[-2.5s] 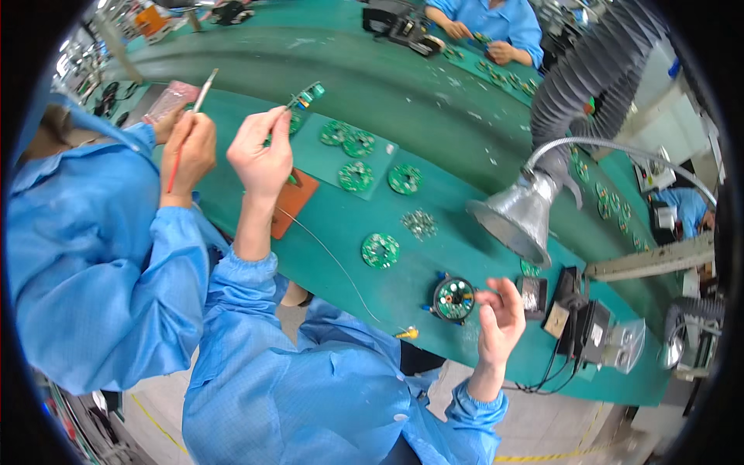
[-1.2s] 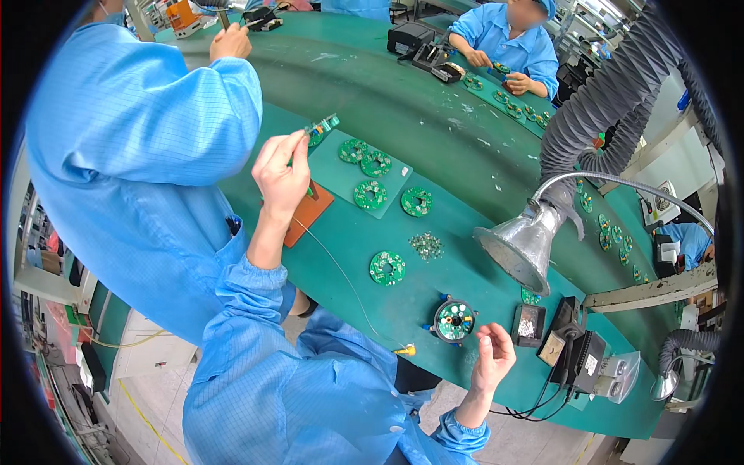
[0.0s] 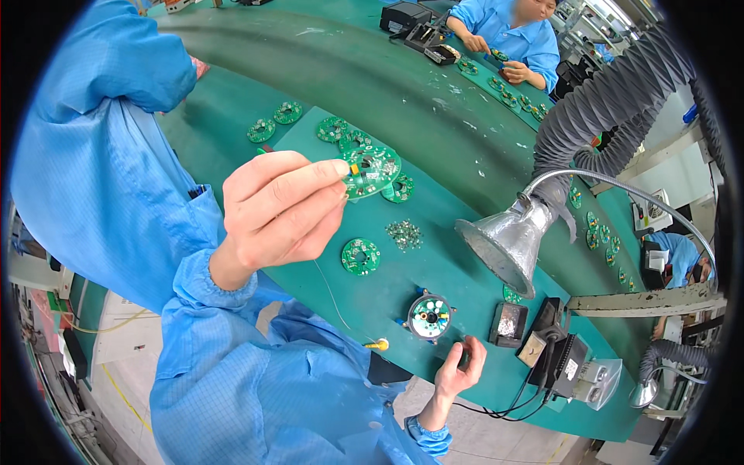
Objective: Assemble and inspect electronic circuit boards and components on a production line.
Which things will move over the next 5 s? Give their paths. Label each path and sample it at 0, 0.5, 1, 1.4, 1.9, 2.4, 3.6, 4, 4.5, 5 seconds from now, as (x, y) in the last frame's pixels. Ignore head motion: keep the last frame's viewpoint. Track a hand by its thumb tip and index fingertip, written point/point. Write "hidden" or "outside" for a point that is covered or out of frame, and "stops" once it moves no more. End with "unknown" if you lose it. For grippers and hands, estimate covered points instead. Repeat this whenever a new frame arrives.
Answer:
round green circuit board with components: (367, 172) (373, 198) (379, 198) (350, 176) (295, 146) (170, 50) stops
round green circuit board: (360, 256) (360, 256) (360, 256) (360, 256) (360, 256) (360, 256) (360, 256) (360, 256) (368, 260) (325, 198)
left hand: (326, 181)/(336, 178) (331, 212)/(334, 213) (339, 211)/(335, 210) (317, 197)/(312, 200) (256, 178)/(261, 175) (247, 179)/(250, 157) (365, 155)/(348, 128) (369, 168)/(356, 140) (370, 281)/(376, 246) (334, 215)/(328, 177)

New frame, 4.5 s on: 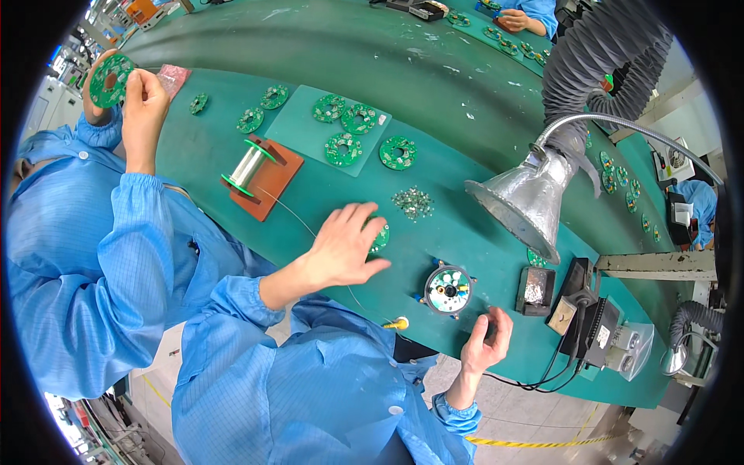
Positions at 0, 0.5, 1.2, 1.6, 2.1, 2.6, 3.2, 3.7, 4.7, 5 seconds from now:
round green circuit board: (375, 236) (322, 178) stops
left hand: (382, 257)/(383, 220) (336, 193)/(321, 156) (450, 364)/(474, 351) (422, 368)/(447, 353) (425, 360)/(438, 346) (439, 369)/(448, 363) (456, 254)/(451, 252) (441, 249)/(447, 251) (418, 228)/(426, 239) (413, 224)/(422, 234)
right hand: (484, 319)/(495, 309) (484, 318)/(496, 309) (424, 357)/(423, 350) (384, 334)/(380, 334) (380, 335)/(373, 331) (404, 362)/(396, 364) (490, 346)/(483, 353) (491, 330)/(492, 325) (569, 430)/(575, 430) (566, 360)/(574, 361)

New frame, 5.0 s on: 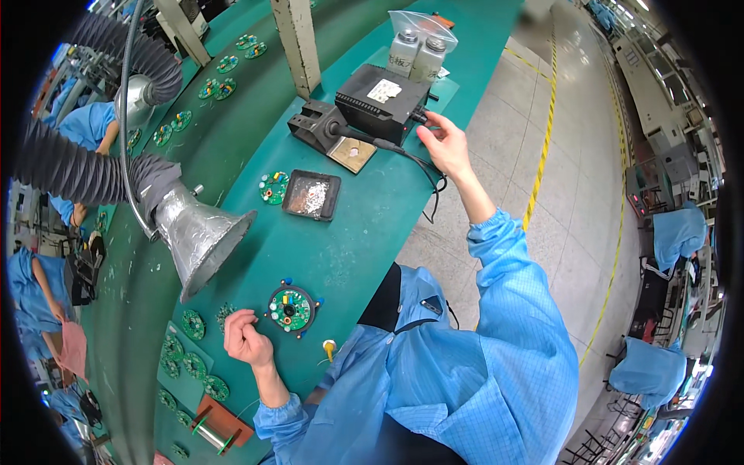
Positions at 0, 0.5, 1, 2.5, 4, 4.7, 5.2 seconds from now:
left hand: (245, 322)/(252, 316) (243, 321)/(250, 315) (256, 315)/(264, 310) (258, 310)/(263, 306) (263, 304)/(268, 304) (262, 307)/(266, 303) (246, 312)/(253, 308)
right hand: (420, 130)/(426, 116) (415, 121)/(419, 110) (431, 118)/(434, 107) (424, 120)/(432, 108) (427, 111)/(432, 103) (431, 117)/(438, 107) (409, 122)/(417, 113)

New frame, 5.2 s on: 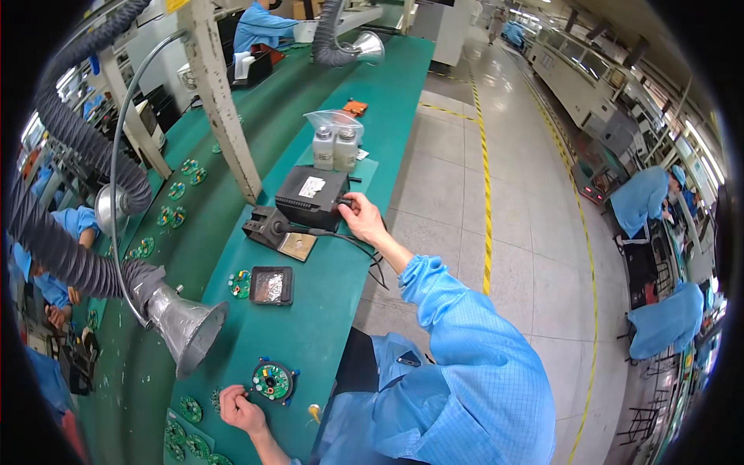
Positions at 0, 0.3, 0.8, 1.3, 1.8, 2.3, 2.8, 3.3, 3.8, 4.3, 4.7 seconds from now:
left hand: (236, 395)/(241, 390) (234, 393)/(240, 389) (244, 384)/(248, 380) (249, 380)/(253, 377) (254, 382)/(255, 382) (256, 376)/(257, 379) stops
right hand: (340, 208)/(346, 197) (340, 207)/(345, 197) (345, 201)/(349, 191) (351, 194)/(355, 185) (357, 194)/(361, 186) (374, 185)/(378, 175) (372, 182)/(377, 173) stops

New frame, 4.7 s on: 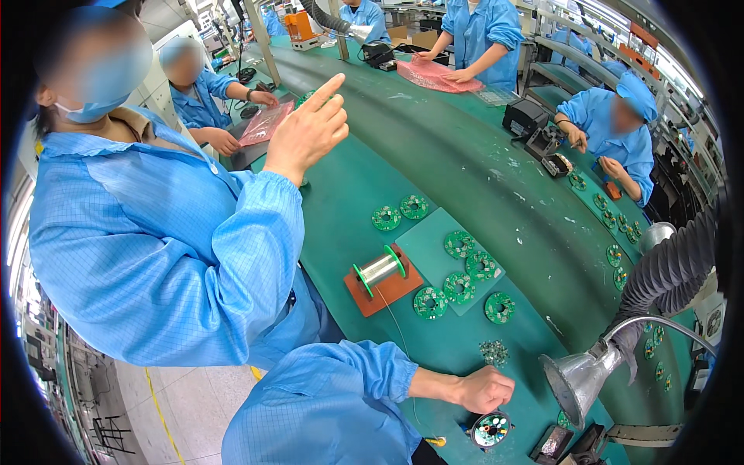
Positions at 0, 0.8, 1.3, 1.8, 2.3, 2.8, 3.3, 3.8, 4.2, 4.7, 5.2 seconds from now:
left hand: (499, 396)/(497, 400) (497, 397)/(496, 401) (497, 397)/(496, 400) (499, 396)/(498, 400) (498, 396)/(496, 400) (497, 395)/(496, 400) (498, 394)/(497, 399) (498, 393)/(497, 398) (498, 398)/(497, 403) (493, 386)/(496, 394) (461, 371)/(472, 378)

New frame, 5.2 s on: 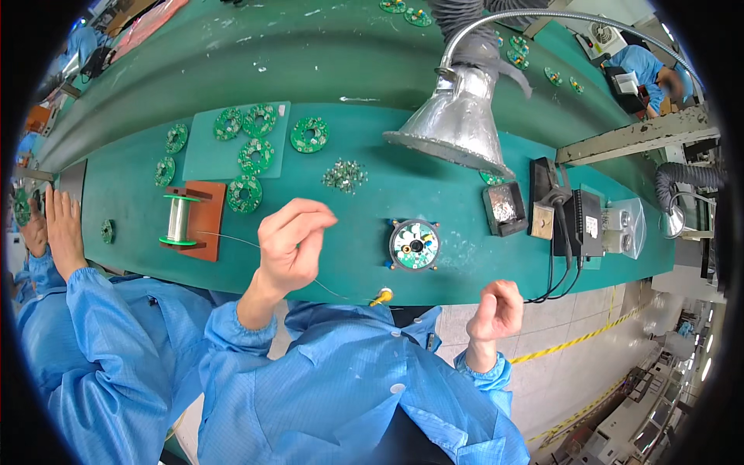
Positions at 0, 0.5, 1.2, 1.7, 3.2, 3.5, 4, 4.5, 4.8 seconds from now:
round green circuit board: (164, 171) (164, 171) (164, 171) (172, 155) (164, 164) stops
green spool of solder wire: (178, 219) (178, 219) (178, 219) (178, 219) (194, 221) (188, 231) (186, 229) (194, 227) (193, 225)
left hand: (317, 225)/(331, 222) (277, 161)/(280, 166) (221, 182)/(214, 172) (179, 155)/(157, 140) (209, 224)/(191, 220) (203, 231)/(183, 222) (201, 235)/(183, 212) (201, 240)/(192, 209) (200, 243)/(199, 211)
right hand: (493, 296)/(499, 285) (469, 272)/(470, 267) (467, 258)/(468, 250) (476, 257)/(480, 245) (488, 246)/(490, 234) (482, 245)/(485, 232) (478, 248)/(480, 237) stops

